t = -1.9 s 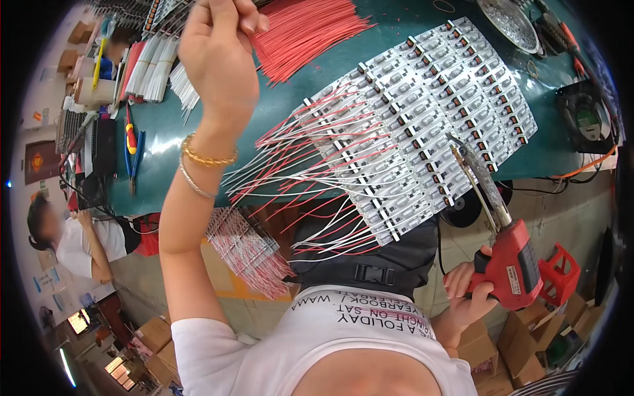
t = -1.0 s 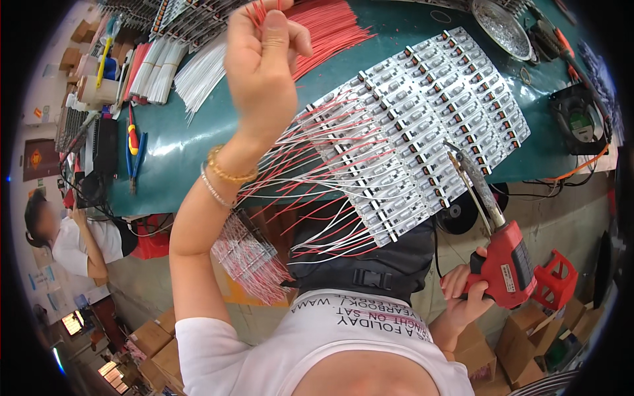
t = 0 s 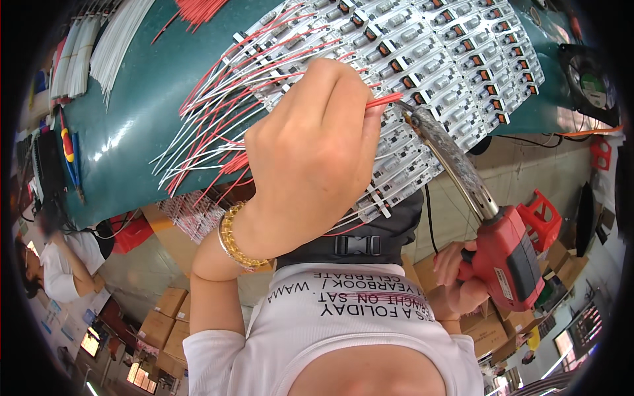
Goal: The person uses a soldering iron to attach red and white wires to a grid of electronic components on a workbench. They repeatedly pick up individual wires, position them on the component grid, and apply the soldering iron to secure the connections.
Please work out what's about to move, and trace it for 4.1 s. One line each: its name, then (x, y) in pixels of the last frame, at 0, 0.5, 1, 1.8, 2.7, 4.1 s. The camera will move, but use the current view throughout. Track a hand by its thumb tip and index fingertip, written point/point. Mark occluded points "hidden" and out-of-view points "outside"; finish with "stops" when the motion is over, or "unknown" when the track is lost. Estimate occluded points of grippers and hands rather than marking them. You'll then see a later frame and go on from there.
red soldering gun: (500, 233) (503, 240) (503, 252) (510, 243) (497, 261) (499, 266)
small bunch of red wires: (372, 103) (372, 100) (383, 124) (382, 124) (405, 129) (414, 143)
left hand: (365, 102)/(357, 99) (364, 101)/(357, 97) (373, 122)/(371, 118) (375, 124)/(372, 120) (388, 132)/(384, 136) (396, 148)/(398, 152)
right hand: (472, 298)/(469, 233) (483, 306)/(480, 223) (480, 316)/(476, 248) (484, 300)/(477, 231) (474, 319)/(471, 254) (483, 319)/(476, 258)

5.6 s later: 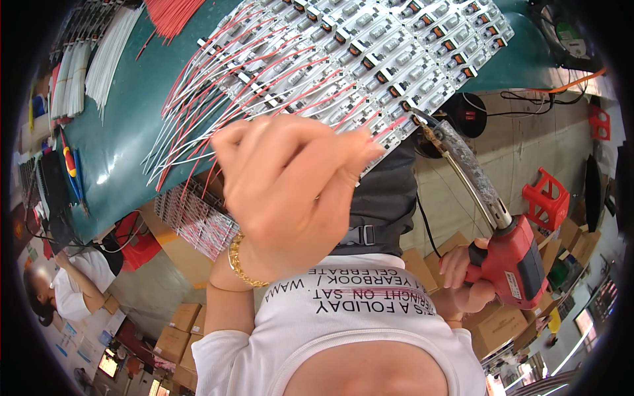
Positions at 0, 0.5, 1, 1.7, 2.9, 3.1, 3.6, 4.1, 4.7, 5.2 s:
red soldering gun: (510, 241) (499, 241) (501, 246) (499, 254) (500, 251) (501, 250) (491, 248) (498, 251) (514, 249) hidden
small bunch of red wires: (378, 136) (384, 135) (385, 132) (394, 145) (392, 144) (394, 145) (394, 143) (394, 142) (393, 145) (174, 111)
left hand: (351, 146)/(355, 143) (361, 144)/(365, 153) (360, 143)/(364, 152) (374, 150)/(375, 156) (370, 151)/(377, 157) (370, 151)/(375, 157) (372, 148)/(375, 155) (372, 149)/(374, 156) (368, 154)/(370, 156) (172, 123)/(163, 113)
right hand: (490, 300)/(477, 228) (490, 300)/(474, 238) (488, 300)/(474, 239) (484, 312)/(476, 249) (486, 307)/(475, 239) (487, 300)/(474, 233) (480, 297)/(466, 245) (487, 296)/(472, 242) (491, 290)/(482, 233) (564, 51)/(558, 48)

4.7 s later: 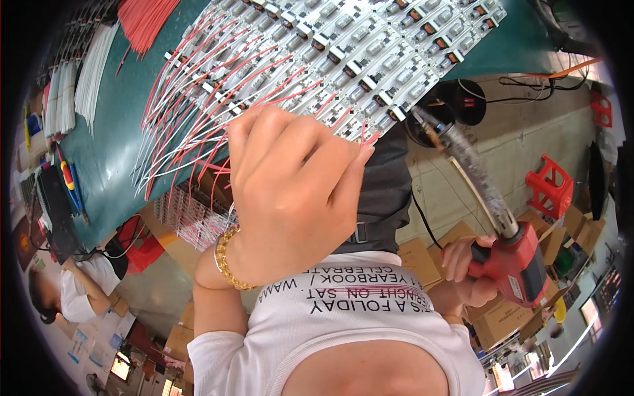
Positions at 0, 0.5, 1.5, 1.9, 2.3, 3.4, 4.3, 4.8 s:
red soldering gun: (513, 246) hidden outside (485, 1) (465, 5) hidden (518, 48) (483, 30)
small bunch of red wires: (369, 142) (144, 129) outside outside outside hidden hidden hidden
left hand: (345, 152)/(344, 155) (145, 140)/(134, 133) outside outside outside outside outside outside
right hand: (489, 289)/(479, 228) (560, 28)/(554, 26) (513, 49)/(465, 52) (506, 57)/(469, 50) (482, 56)/(469, 49) (577, 67)/(558, 39) (535, 122)/(484, 71) (510, 91)/(465, 81)

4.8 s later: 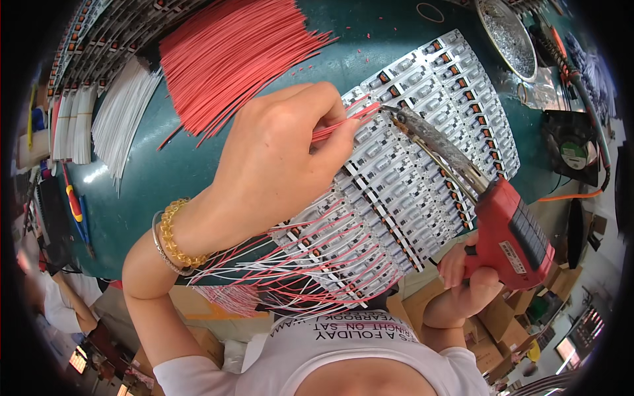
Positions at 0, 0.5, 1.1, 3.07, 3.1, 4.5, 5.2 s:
red soldering gun: (499, 208) (507, 215) (503, 226) (503, 238) (502, 236) (499, 250) (502, 252)
small bunch of red wires: (332, 129) (332, 129) (347, 135) (347, 160) (348, 160) (372, 165) (372, 165)
left hand: (348, 124)/(332, 125) (348, 124)/(331, 125) (360, 135)/(350, 135) (369, 150)/(358, 150) (369, 150)/(358, 150) (384, 158)/(374, 170) (385, 158)/(375, 165)
right hand: (494, 275)/(471, 233) (495, 283)/(476, 222) (490, 291)/(474, 233) (495, 300)/(474, 241) (496, 297)/(473, 241) (488, 308)/(475, 250) (488, 308)/(476, 248)

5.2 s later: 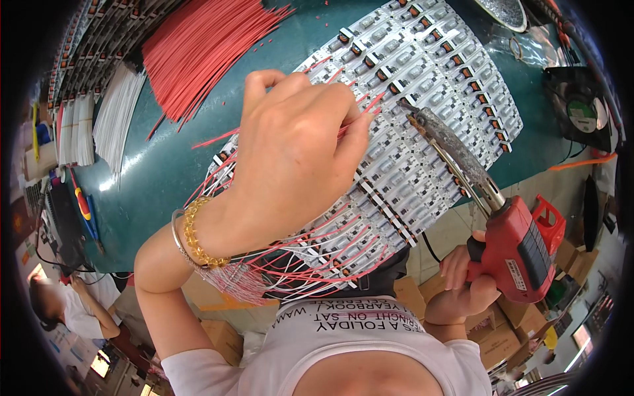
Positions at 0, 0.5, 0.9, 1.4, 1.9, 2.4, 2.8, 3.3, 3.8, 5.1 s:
red soldering gun: (508, 224) (504, 232) (502, 230) (505, 241) (518, 238) (502, 243) (501, 250) (507, 246) (503, 252) (498, 254)
small bunch of red wires: (345, 129) (350, 129) (349, 131) (349, 132) (376, 116) (359, 161) (357, 160) (359, 156) (368, 166) (381, 176)
left hand: (359, 121)/(347, 128) (367, 130)/(357, 131) (368, 133)/(357, 131) (370, 131)/(357, 132) (356, 129)/(355, 124) (371, 153)/(361, 160) (371, 156)/(358, 161) (377, 155)/(366, 156) (383, 155)/(375, 163) (393, 169)/(386, 171)
right hand: (494, 290)/(481, 221) (490, 294)/(478, 230) (491, 296)/(475, 237) (485, 296)/(477, 240) (496, 298)/(486, 233) (489, 297)/(475, 242) (479, 302)/(473, 248) (485, 305)/(479, 242) (490, 303)/(478, 248) (484, 311)/(476, 253)

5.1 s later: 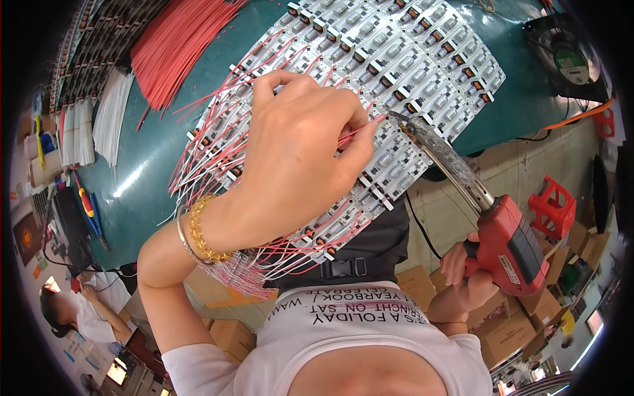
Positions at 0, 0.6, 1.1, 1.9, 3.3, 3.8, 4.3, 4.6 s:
red soldering gun: (499, 222) (503, 227) (501, 235) (510, 236) (510, 248) (500, 242) (511, 248) (505, 257)
small bunch of red wires: (349, 137) (350, 135) (367, 141) (387, 132) (379, 147) (376, 150) (375, 155) (393, 159)
left hand: (362, 129)/(353, 130) (362, 128)/(352, 131) (375, 138)/(370, 142) (377, 136)/(372, 138) (364, 156)/(360, 155) (367, 153)/(364, 154) (373, 157)/(370, 155) (379, 161)/(380, 160)
right hand: (488, 288)/(475, 224) (486, 289)/(477, 219) (486, 294)/(475, 230) (488, 297)/(483, 226) (491, 305)/(481, 237) (487, 298)/(475, 241) (489, 308)/(482, 238) (492, 305)/(481, 250)

